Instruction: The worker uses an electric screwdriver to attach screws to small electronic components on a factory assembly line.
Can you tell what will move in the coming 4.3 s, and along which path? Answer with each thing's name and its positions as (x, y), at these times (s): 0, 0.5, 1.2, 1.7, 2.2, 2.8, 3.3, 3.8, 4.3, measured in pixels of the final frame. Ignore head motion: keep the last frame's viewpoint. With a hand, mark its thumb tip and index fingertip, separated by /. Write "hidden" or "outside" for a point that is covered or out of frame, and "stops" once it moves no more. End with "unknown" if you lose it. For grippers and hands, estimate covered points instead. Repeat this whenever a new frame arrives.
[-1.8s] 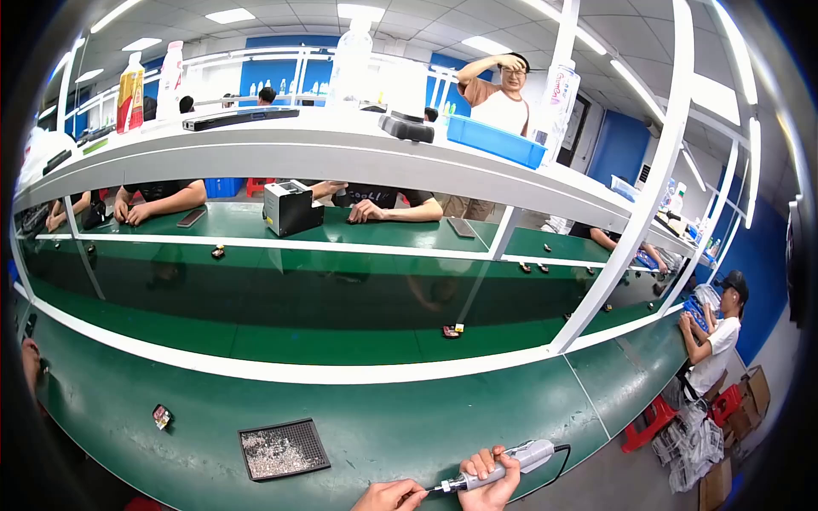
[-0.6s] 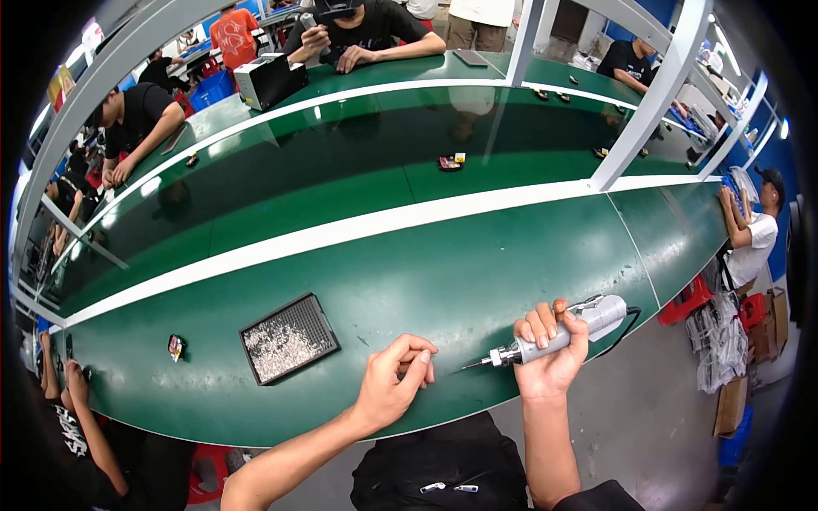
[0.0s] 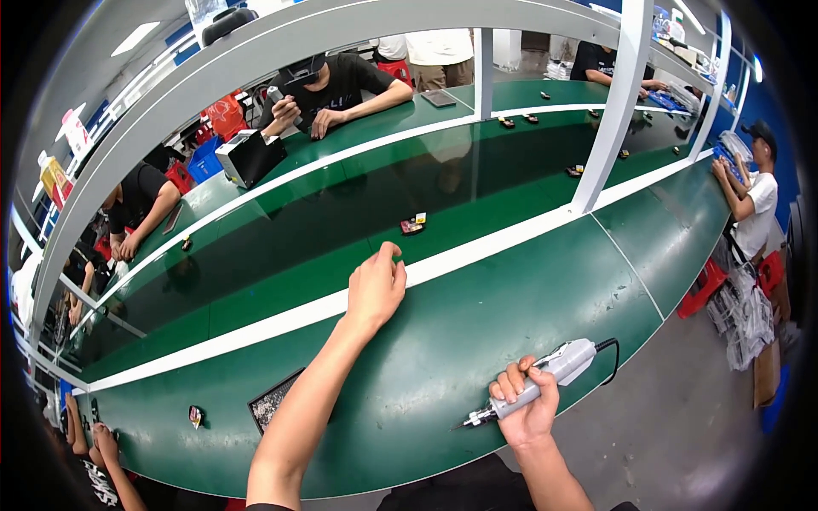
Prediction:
grey electric screwdriver: (539, 379) (547, 386) (543, 386) (544, 404) (515, 432) (487, 453) (513, 411) (476, 402) (492, 407)
small black electronic component: (413, 224) (418, 226) (438, 302) (425, 437) (419, 435) (432, 438) stops
left hand: (400, 265)/(395, 256) (414, 244)/(398, 225) (395, 320)/(418, 291) (414, 440)/(428, 411) (419, 438)/(424, 423) (429, 452)/(434, 430) (428, 459)/(429, 437) (428, 462)/(432, 441) (423, 464)/(430, 444)
right hand: (536, 370)/(527, 368) (530, 385)/(521, 383) (523, 385)/(516, 390) (542, 393)/(536, 392) (508, 425)/(500, 426) (478, 446)/(465, 451) (518, 418)/(512, 409) (472, 406)/(472, 396) (432, 435)/(438, 429)

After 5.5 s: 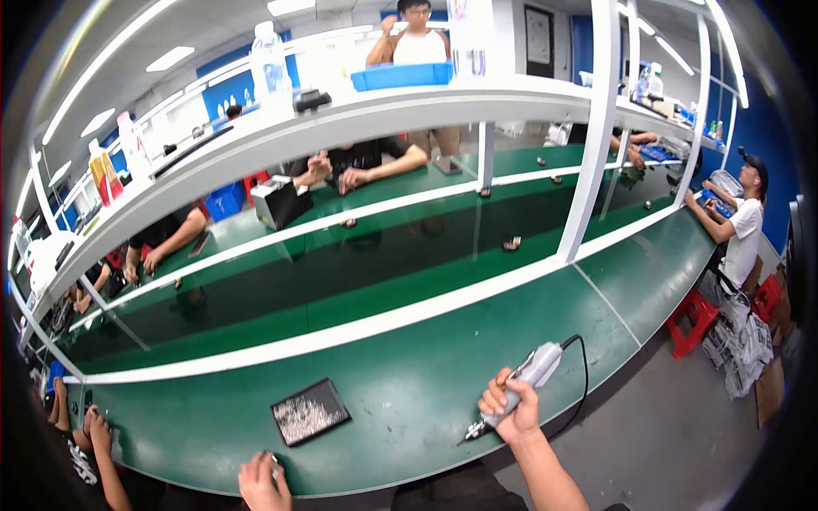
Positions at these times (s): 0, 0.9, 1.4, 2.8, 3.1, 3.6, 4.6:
grey electric screwdriver: (519, 386) (532, 393) (532, 396) stops
small black electronic component: (274, 465) (213, 428) stops
left hand: (278, 471)/(268, 458) (287, 411)/(288, 409) (287, 405)/(284, 405) (294, 403)/(292, 400) (330, 413)/(326, 412) (435, 437)/(442, 443) (440, 436)/(447, 448)
right hand: (512, 380)/(503, 383) (532, 381)/(526, 381) (526, 389)/(519, 390) (526, 387)/(519, 387) unknown

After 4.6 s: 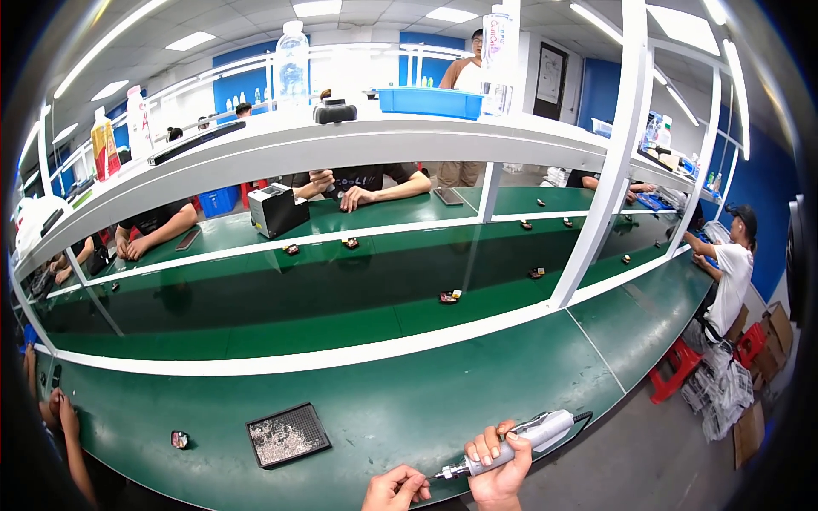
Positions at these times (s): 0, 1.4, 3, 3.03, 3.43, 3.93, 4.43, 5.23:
grey electric screwdriver: (515, 445) (514, 433) (498, 460) (497, 465) (478, 490) (474, 494) (519, 460) (494, 440)
small black electronic component: (450, 296) (450, 296) (411, 448) (412, 450) (437, 461) (436, 460) (430, 464) (425, 467)
left hand: (420, 474)/(426, 486) (419, 368)/(414, 370) (402, 464)/(412, 445) (400, 464)/(410, 445) (417, 488)/(428, 471) (417, 495)/(424, 476) (416, 500)/(423, 479) (412, 503)/(424, 480)
right hand: (514, 434)/(505, 433) (514, 423)/(508, 422) (496, 455)/(490, 454) (491, 459)/(485, 457) (461, 491)/(455, 489) (453, 494)/(447, 494) (518, 463)/(508, 457) (487, 439)/(477, 427)

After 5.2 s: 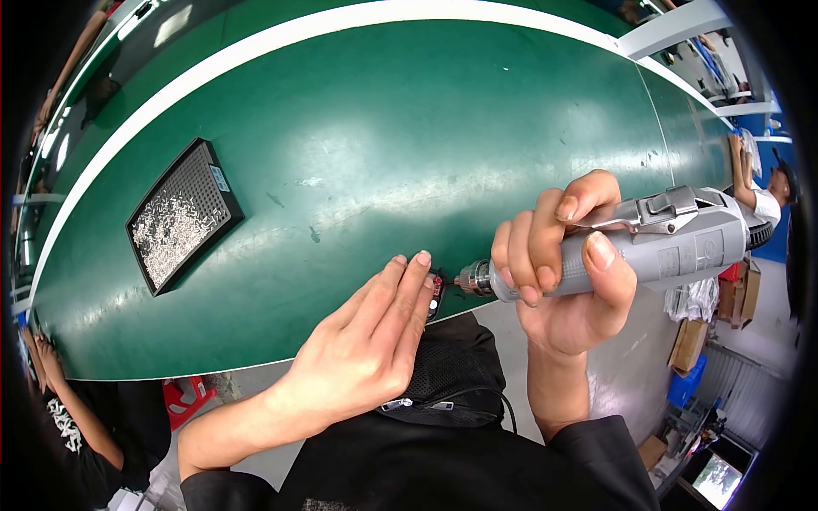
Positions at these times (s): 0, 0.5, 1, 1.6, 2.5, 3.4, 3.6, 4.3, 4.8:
grey electric screwdriver: (613, 253) (614, 258) (605, 240) (637, 262) (559, 232) (584, 250) (625, 271) (626, 280) (628, 280)
small black electronic component: (435, 294) (432, 298) (435, 309) (259, 344) (66, 319) (66, 319) (66, 319) (66, 319) hidden
left hand: (394, 325)/(417, 281) (399, 322)/(414, 282) (394, 318)/(411, 275) (261, 346)/(251, 315) (140, 239)/(135, 233) (339, 288)/(323, 289) (372, 310)/(365, 325) (393, 310)/(395, 327) (414, 320)/(410, 337)
right hand: (597, 243)/(575, 199) (528, 256)/(521, 243) (504, 258)/(501, 245) (621, 265)/(607, 248) (553, 219)/(542, 215) (555, 232)/(551, 225) (598, 255)/(593, 250) (600, 263)/(598, 253) (603, 264)/(601, 257)

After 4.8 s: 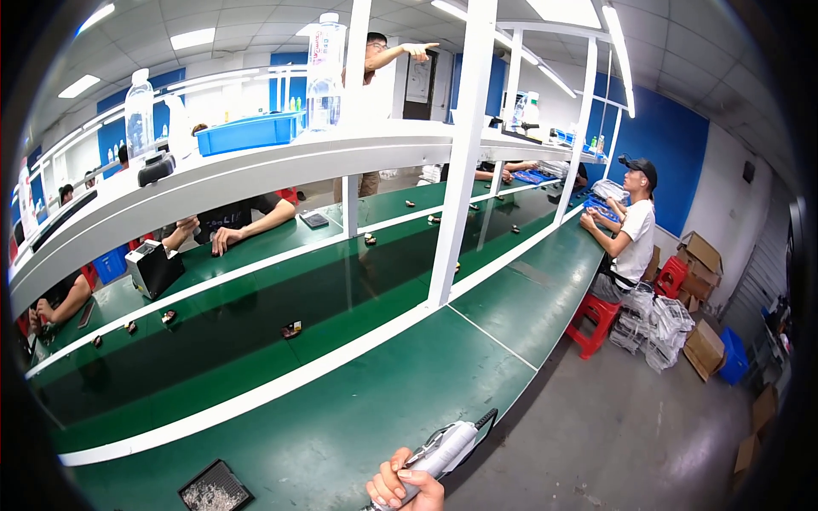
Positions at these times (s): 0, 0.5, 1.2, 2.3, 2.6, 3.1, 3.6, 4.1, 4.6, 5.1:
grey electric screwdriver: (427, 466) (436, 458) (507, 458) (464, 468) (461, 475) (454, 469) (452, 450) (438, 446) (439, 454) (431, 480)
small black electronic component: (291, 330) (291, 330) (291, 330) (291, 330) (291, 330) (291, 330) (291, 330) (291, 330) (273, 371) (359, 478)
left hand: outside outside (379, 499)/(375, 503) outside outside outside (279, 477)/(271, 491) (248, 362)/(225, 348) (259, 389)/(259, 365) (353, 502)/(357, 480)
right hand: (404, 468)/(400, 467) (404, 463)/(400, 462) (473, 461)/(468, 459) (445, 467)/(440, 462) (444, 469)/(437, 463) (448, 460)/(444, 456) (452, 438)/(446, 433) (429, 443)/(426, 440) (421, 462)/(416, 458) (414, 487)/(411, 485)

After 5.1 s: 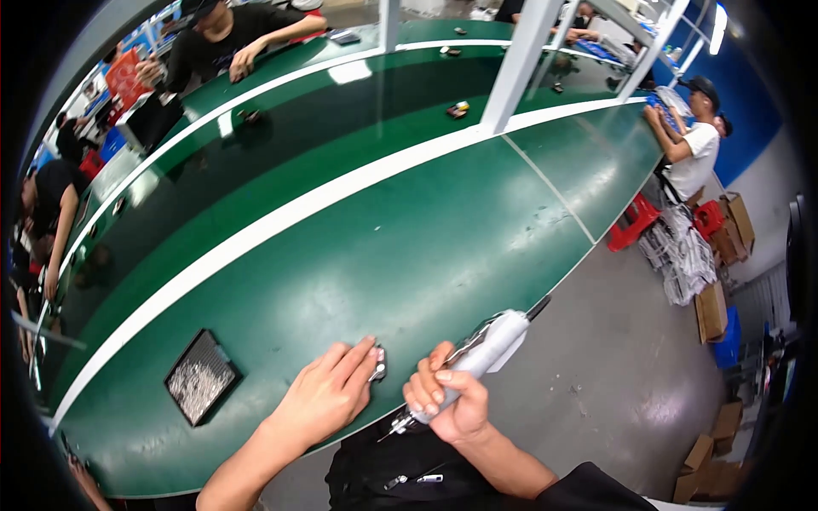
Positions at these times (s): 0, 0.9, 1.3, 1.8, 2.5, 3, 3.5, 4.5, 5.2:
grey electric screwdriver: (468, 365) (443, 395) (457, 382) (472, 330) (445, 328) (445, 333) (442, 332) (454, 363) (415, 272)
small black electronic component: (377, 363) (377, 373) (378, 376) (374, 381) (372, 380) (371, 380) (371, 380) hidden (122, 437)
left hand: (362, 383)/(371, 352) (376, 399)/(381, 375) (377, 409)/(379, 378) (372, 412)/(381, 381) (373, 416)/(380, 383) (373, 416)/(380, 382) (373, 416)/(380, 382) (391, 414)/(388, 390) (165, 431)/(141, 417)
right hand: (444, 372)/(440, 369) (406, 408)/(404, 399) (421, 400)/(420, 393) (453, 335)/(449, 321) (424, 336)/(420, 322) (417, 341)/(414, 327) (414, 340)/(413, 329) (420, 374)/(425, 348) (410, 287)/(400, 288)

